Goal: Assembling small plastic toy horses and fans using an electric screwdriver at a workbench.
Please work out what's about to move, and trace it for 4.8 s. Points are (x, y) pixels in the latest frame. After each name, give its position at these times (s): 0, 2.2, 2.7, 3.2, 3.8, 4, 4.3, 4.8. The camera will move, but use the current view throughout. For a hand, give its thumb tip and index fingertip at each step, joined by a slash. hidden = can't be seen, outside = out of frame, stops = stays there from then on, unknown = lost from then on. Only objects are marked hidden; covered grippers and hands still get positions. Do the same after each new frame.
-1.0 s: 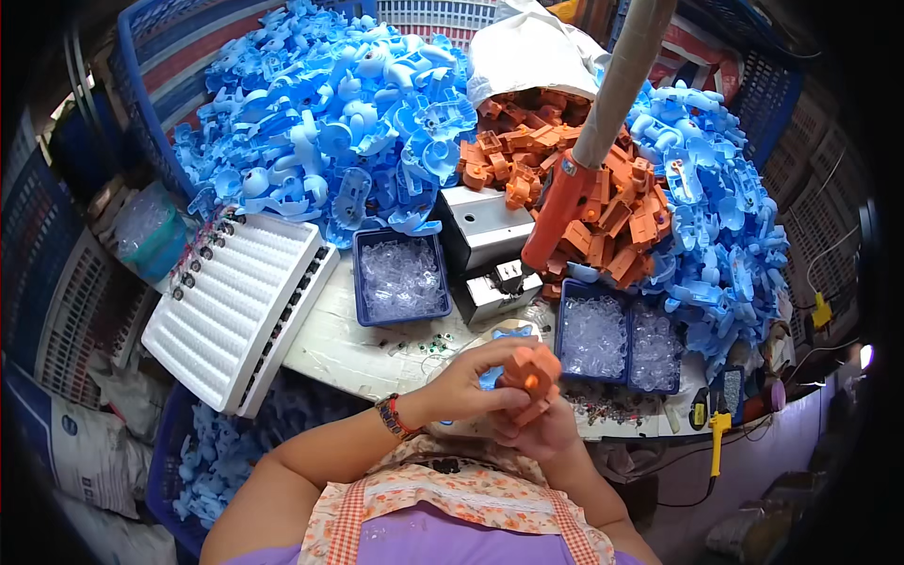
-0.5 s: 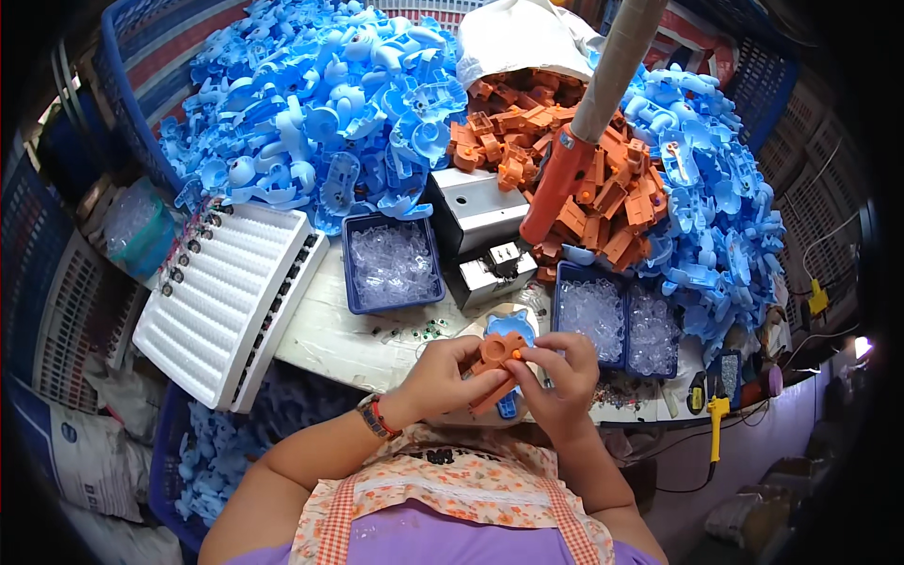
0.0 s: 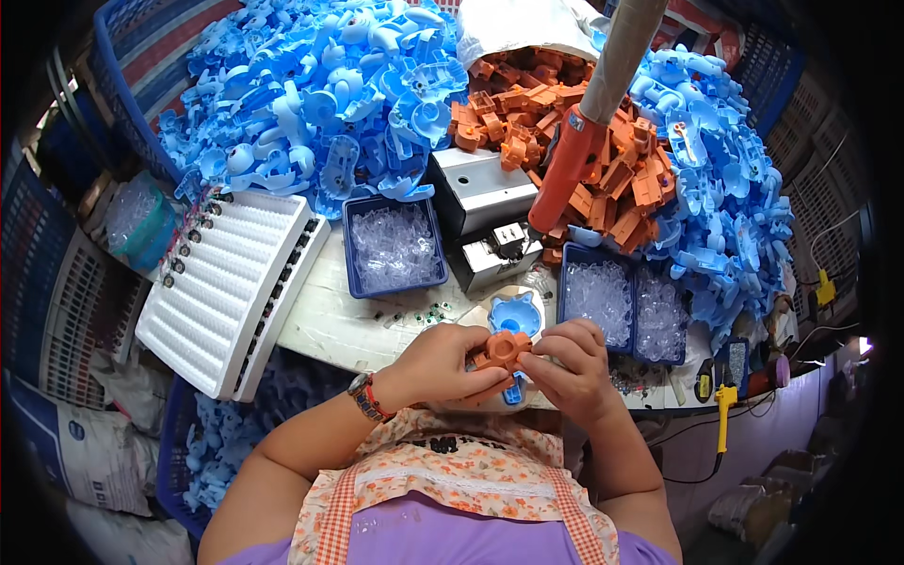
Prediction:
small speaker and circuit with wires: hidden (213, 214) (213, 214) (215, 206) (212, 206) (212, 208) (209, 206) (185, 207)
left hand: (498, 377)/(486, 358) (168, 242)/(165, 242) (198, 201)/(194, 204) (202, 201)/(196, 194) (198, 200)/(192, 204) (202, 204)/(199, 204) (199, 197)/(197, 202) (176, 186)/(180, 180)

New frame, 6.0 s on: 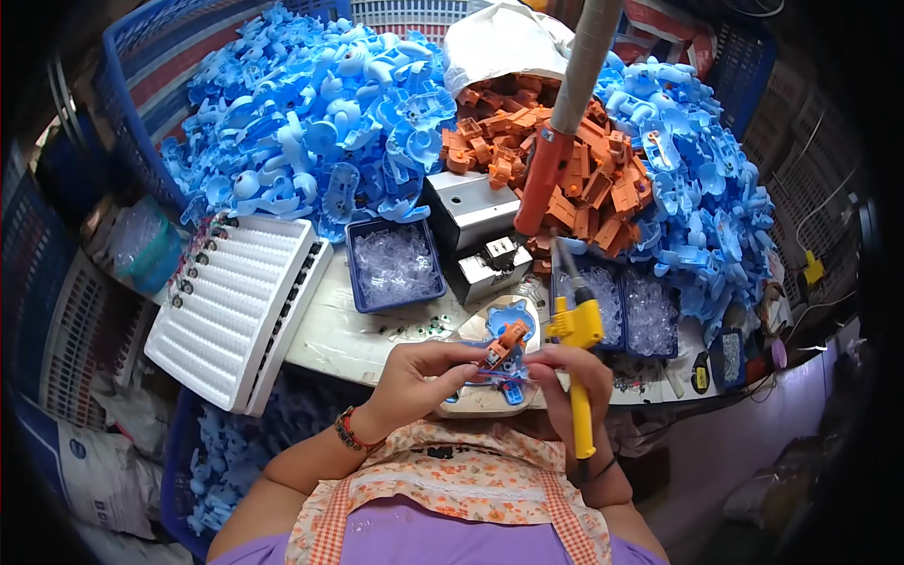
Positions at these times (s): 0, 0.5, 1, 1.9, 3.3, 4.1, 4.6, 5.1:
small speaker and circuit with wires: (487, 379) (492, 357) (510, 375) (502, 383) (484, 373) (460, 381) (425, 377) (463, 377)
yellow soldering iron: (578, 346) (633, 358) (594, 336) (595, 356) (572, 355) (522, 334) (564, 355) (583, 422)
left hand: (469, 372)/(484, 350) (473, 362)/(488, 344) (488, 380)/(496, 368) (481, 376)/(485, 376) (477, 372)/(487, 357) (454, 390)/(459, 381) (435, 358)/(433, 355) (458, 370)/(453, 364)
right hand: (529, 370)/(542, 354) (580, 382)/(604, 360) (548, 361)/(563, 349) (547, 379)/(564, 369) (529, 370)/(543, 357) (475, 377)/(486, 348) (568, 383)/(574, 328) (578, 438)/(608, 406)

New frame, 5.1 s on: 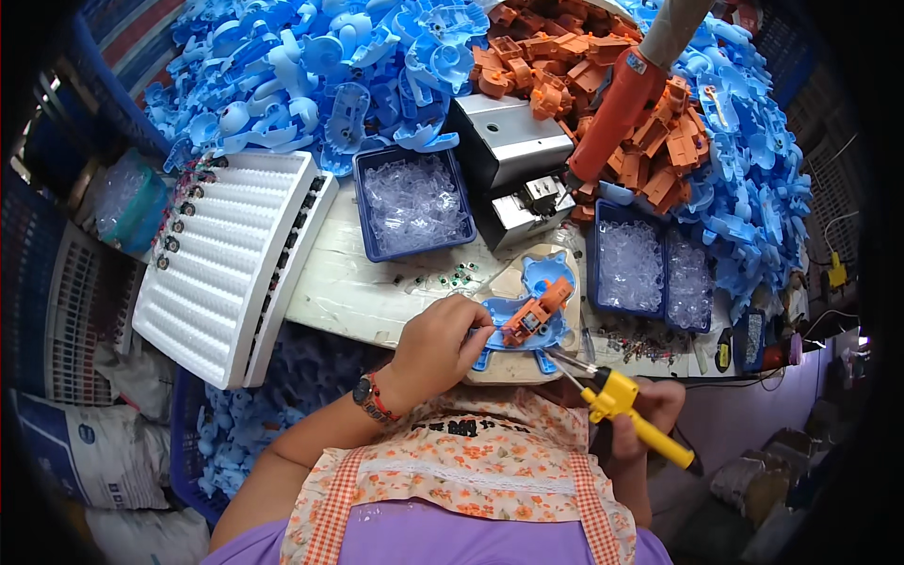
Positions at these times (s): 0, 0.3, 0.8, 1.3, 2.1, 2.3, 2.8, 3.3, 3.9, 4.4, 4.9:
yellow soldering iron: (623, 404) (585, 419) (570, 413) (563, 414) (568, 413) (583, 411) (641, 380) (634, 385) (596, 384) (595, 386) (604, 385)
left hand: (486, 331)/(480, 324) (489, 347)/(485, 339) (489, 341)/(485, 336) (491, 341)/(486, 334) (492, 342)/(487, 336) (492, 340)/(487, 336) (491, 340)/(487, 336) (489, 332)/(485, 325) (497, 331)/(491, 325) (497, 331)/(491, 324) (494, 348)/(484, 314)
right hand: (616, 420)/(647, 386) (563, 429)/(601, 411) (545, 418)/(581, 409) (539, 422)/(570, 419) (543, 424)/(579, 414) (559, 420)/(597, 407) (678, 368)/(652, 357) (643, 378)/(655, 366) (583, 378)/(609, 370) (587, 384)/(608, 376) (595, 380)/(618, 375)

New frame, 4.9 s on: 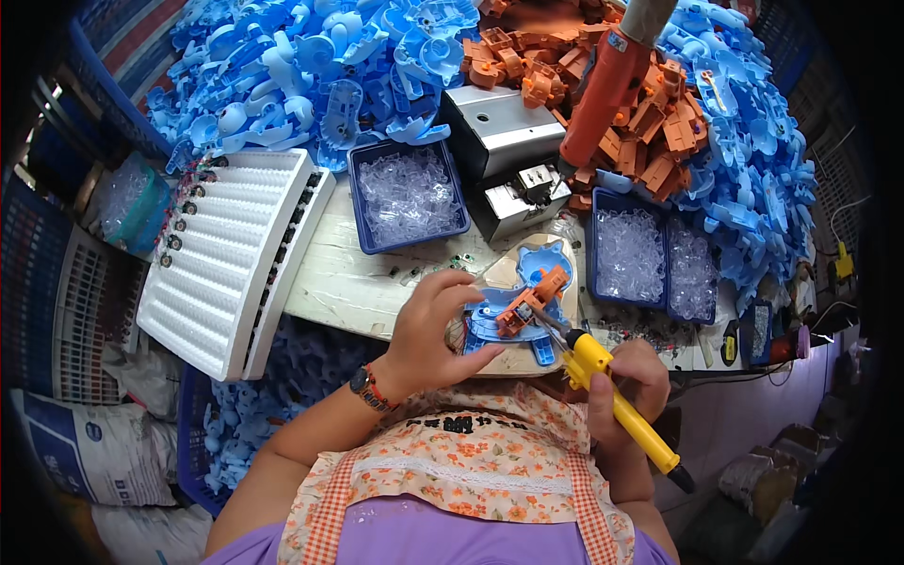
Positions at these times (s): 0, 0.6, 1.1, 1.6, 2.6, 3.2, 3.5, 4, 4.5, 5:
small speaker and circuit with wires: (468, 331) (459, 344) (502, 322) (505, 323) (505, 323) hidden hidden hidden hidden hidden
yellow soldering iron: (600, 377) (630, 382) (612, 389) (598, 386) (602, 387) (624, 384) (640, 383) (654, 384) (613, 395) (603, 400)
left hand: (490, 339)/(479, 304) (450, 339)/(448, 331) (494, 323)/(495, 319) (500, 325)/(501, 319) (501, 327)/(502, 322) (491, 379)/(493, 375) (492, 389)/(487, 386) (523, 326)/(527, 314) (513, 331)/(522, 320) (507, 334)/(514, 326)
right hand: (592, 372)/(616, 366) (626, 379)/(647, 368) (604, 384)/(627, 375) (594, 386)/(614, 375) (593, 386)/(618, 377) (620, 382)/(642, 374) (639, 381)/(660, 373) (653, 381)/(673, 374) (608, 394)/(632, 386) (597, 399)/(622, 391)

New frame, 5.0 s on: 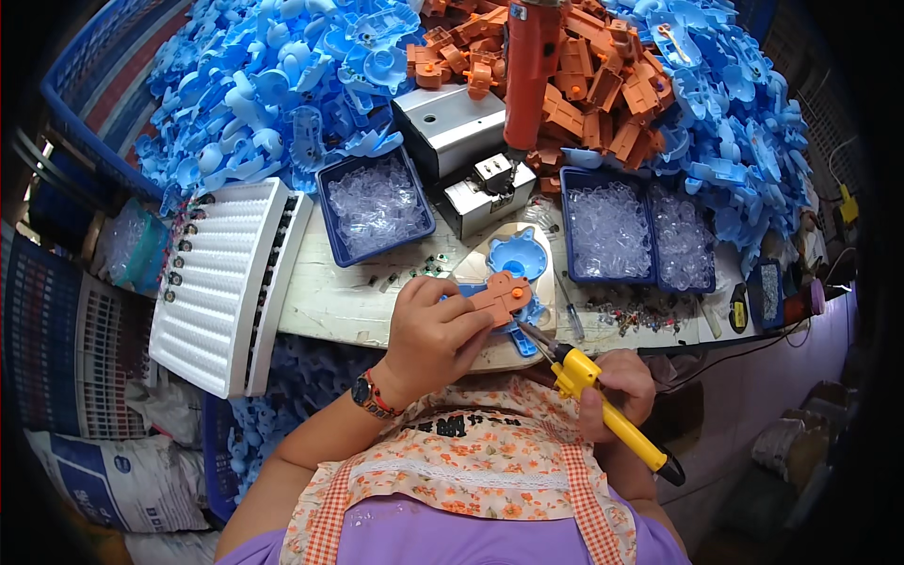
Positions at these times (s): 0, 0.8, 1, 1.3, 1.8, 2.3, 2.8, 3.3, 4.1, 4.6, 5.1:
yellow soldering iron: (588, 387) (576, 396) (568, 404) (573, 402) (572, 401) (591, 401) (707, 380) (784, 352) (762, 343) stops
left hand: (483, 328)/(488, 320) (484, 329)/(487, 323) (484, 327)/(491, 321) (483, 327)/(489, 321) (484, 327)/(490, 319) (485, 330)/(492, 322) (481, 333)/(492, 323) (430, 336)/(442, 330) unknown
right hand: (581, 387)/(606, 376) (567, 394)/(588, 387) (550, 409)/(579, 402) (551, 408)/(585, 399) (547, 410)/(585, 401) (566, 413)/(605, 396) (720, 371)/(723, 367) (793, 331)/(794, 339) (708, 355)/(711, 339) (827, 283)/(839, 284) (807, 293)/(821, 299)

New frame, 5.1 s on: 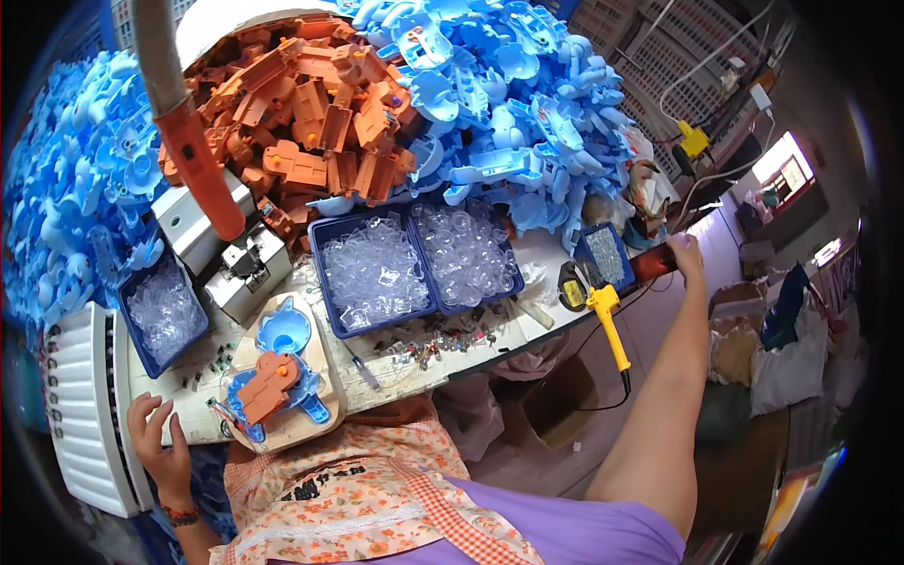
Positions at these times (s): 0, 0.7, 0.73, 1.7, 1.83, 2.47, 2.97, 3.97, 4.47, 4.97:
dark red bottle with purple cap: (660, 260) (682, 299) (684, 300) (714, 251) (713, 246) (704, 229) (702, 229) (656, 256) (669, 251) (590, 346)
left hand: (169, 420)/(165, 408) (156, 405)/(155, 392) (155, 407)/(154, 394) (147, 416)/(145, 406) (147, 416)/(145, 406) (149, 419)/(145, 410) (150, 421)/(147, 412) (167, 422)/(163, 412) (173, 406)/(169, 393) (213, 461)/(209, 449)
right hand: (664, 237)/(684, 235) (720, 278)/(717, 284) (716, 275)/(720, 280) (744, 204)/(744, 202) (741, 198)/(741, 196) (736, 177)/(734, 172) (737, 177)/(735, 174) (659, 229)/(683, 233) (690, 245)/(700, 219) (322, 399)/(264, 376)

